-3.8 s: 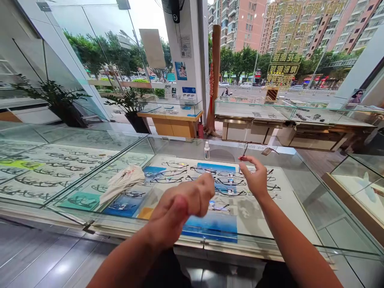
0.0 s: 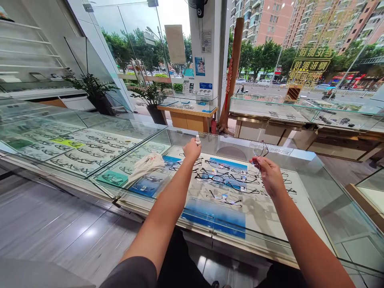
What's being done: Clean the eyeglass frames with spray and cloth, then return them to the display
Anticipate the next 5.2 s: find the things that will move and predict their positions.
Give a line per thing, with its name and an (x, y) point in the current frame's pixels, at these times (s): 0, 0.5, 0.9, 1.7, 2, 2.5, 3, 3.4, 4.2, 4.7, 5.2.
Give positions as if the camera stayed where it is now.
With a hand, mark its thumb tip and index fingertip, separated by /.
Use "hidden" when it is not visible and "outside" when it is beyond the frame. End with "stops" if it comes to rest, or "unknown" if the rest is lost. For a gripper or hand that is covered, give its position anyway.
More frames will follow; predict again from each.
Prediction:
thin red-rimmed eyeglasses: (259, 156) (266, 155) (265, 156) (266, 155) (266, 154) (271, 149) (255, 148) (247, 143) (262, 120) (262, 122) (259, 123)
beige cleaning cloth: (146, 167) (147, 165) (148, 164) (143, 162) (192, 157) (253, 146) (246, 148) (245, 147) (268, 116) (264, 116) (265, 117)
left hand: (201, 145)/(196, 140) (163, 153)/(162, 150) (147, 161)/(139, 160) (154, 139)/(154, 143) (199, 131)/(197, 133) (245, 134)/(247, 139) (241, 138)/(242, 141) (239, 136)/(241, 142) (265, 113)/(260, 112) (264, 121)/(260, 116) (258, 111)/(253, 123)
right hand: (257, 158)/(254, 158) (265, 156)/(262, 156) (263, 157)/(260, 157) (263, 157)/(260, 157) (264, 155)/(260, 156) (267, 153)/(261, 155) (253, 152)/(248, 155) (246, 147)/(243, 151) (264, 126)/(261, 133) (261, 130)/(258, 137) (257, 130)/(256, 137)

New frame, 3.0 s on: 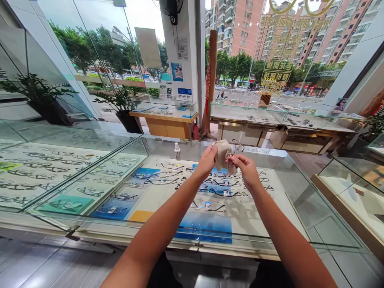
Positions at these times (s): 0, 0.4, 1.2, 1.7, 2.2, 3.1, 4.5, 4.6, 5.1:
thin red-rimmed eyeglasses: (233, 154) (225, 149) (234, 128) (235, 129) (232, 131) (234, 129) (232, 130) (233, 128) (226, 132)
beige cleaning cloth: (223, 154) (222, 154) (230, 129) (229, 131) (229, 133) (229, 132) (229, 133) (231, 133) (222, 132)
left hand: (220, 144)/(222, 147) (217, 143)/(220, 148) (235, 122)/(232, 120) (235, 129)/(233, 124) (230, 120)/(228, 131) (230, 126)/(230, 129) (229, 120)/(229, 128) (230, 123)/(232, 126) (222, 114)/(222, 128)
right hand: (231, 158)/(228, 160) (224, 154)/(222, 157) (236, 134)/(235, 139) (234, 137)/(233, 143) (232, 137)/(231, 144) (234, 136)/(232, 143) (231, 134)/(230, 141) (234, 133)/(232, 139) (225, 137)/(221, 142)

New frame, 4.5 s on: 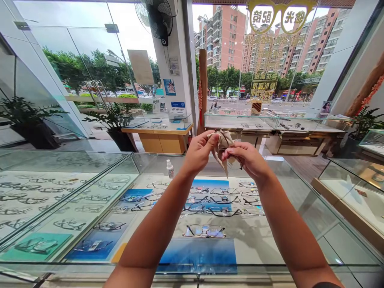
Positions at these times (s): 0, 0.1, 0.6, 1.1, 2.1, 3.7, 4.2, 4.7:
thin red-rimmed eyeglasses: (226, 145) (226, 142) (219, 148) (239, 139) (230, 137) (225, 138) (228, 140) (222, 132)
beige cleaning cloth: (223, 148) (224, 148) (214, 148) (221, 146) (219, 157) (222, 149) (224, 153) (216, 150)
left hand: (221, 136)/(222, 142) (222, 138)/(225, 140) (213, 129)/(215, 143) (214, 129)/(218, 137) (233, 143)/(234, 144) (222, 135)/(220, 148) (228, 137)/(223, 152) (229, 148)/(222, 146)
right hand: (225, 149)/(224, 156) (227, 147)/(226, 154) (218, 153)/(215, 158) (243, 135)/(237, 137) (229, 137)/(224, 137) (204, 198)/(226, 212) unknown

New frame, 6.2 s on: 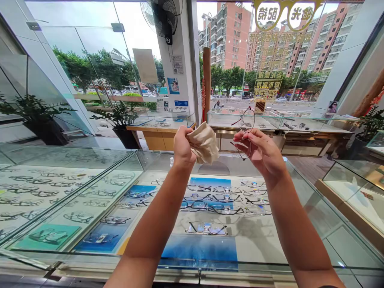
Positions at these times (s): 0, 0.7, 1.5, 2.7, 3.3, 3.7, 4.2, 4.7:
thin red-rimmed eyeglasses: (244, 139) (236, 144) (231, 127) (232, 124) stops
beige cleaning cloth: (204, 143) (201, 142) (197, 140) (196, 139) (198, 139) (198, 141) (195, 137) (200, 139)
left hand: (192, 126)/(186, 135) (232, 154)/(225, 127) (221, 135)/(204, 122) (219, 129)/(208, 120) (222, 133)/(207, 127) (221, 134)/(207, 125) (219, 132)/(204, 122) (220, 130)/(209, 120)
right hand: (246, 135)/(247, 139) (239, 145)/(237, 152) (244, 138)/(253, 123) (249, 134)/(255, 124) (250, 133)/(250, 123) (246, 134)/(249, 123) (245, 135)/(250, 124) (246, 135)/(253, 125)

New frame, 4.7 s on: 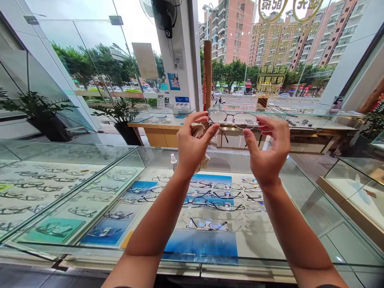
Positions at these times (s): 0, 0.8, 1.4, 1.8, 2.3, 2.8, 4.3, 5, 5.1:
thin red-rimmed eyeglasses: (233, 119) (230, 121) (229, 122) (228, 122) (230, 123) (227, 123) (233, 130) (238, 137) (239, 137)
beige cleaning cloth: (199, 134) (201, 140) (199, 138) (200, 138) (198, 141) (200, 138) (215, 143) (214, 152) (216, 155)
left hand: (220, 126)/(209, 115) (221, 132)/(203, 118) (220, 128)/(203, 116) (222, 127)/(205, 114) (223, 132)/(201, 117) (222, 126)/(204, 116) (235, 143)/(226, 118) (238, 143)/(231, 123) (239, 142)/(233, 127)
right hand: (247, 130)/(255, 120) (245, 131)/(251, 116) (243, 131)/(252, 117) (241, 133)/(250, 119) (260, 128)/(255, 116) (259, 124)/(249, 123) (241, 138)/(240, 139) (244, 140)/(243, 145) (243, 140)/(243, 144)

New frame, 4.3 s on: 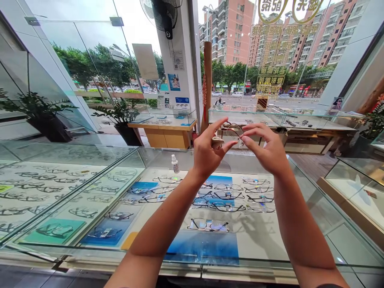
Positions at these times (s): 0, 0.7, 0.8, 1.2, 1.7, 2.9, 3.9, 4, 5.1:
thin red-rimmed eyeglasses: (234, 131) (239, 138) (240, 138) (238, 142) (208, 153) hidden hidden hidden (225, 173)
beige cleaning cloth: (217, 144) (216, 153) (217, 156) (219, 167) (191, 199) hidden hidden hidden (214, 195)
left hand: (237, 144)/(228, 119) (240, 143)/(232, 124) (241, 143)/(234, 128) (240, 142)/(236, 133) (214, 161)/(211, 161) (138, 212)/(145, 213) (156, 200)/(160, 196) (157, 200)/(160, 197) (228, 175)/(225, 176)
right hand: (242, 138)/(241, 140) (245, 141)/(244, 145) (245, 141)/(244, 145) (239, 143)/(239, 146) (210, 159)/(209, 160) (237, 184)/(238, 187) (238, 184)/(239, 188) (238, 183)/(239, 189) (230, 180)/(229, 183)

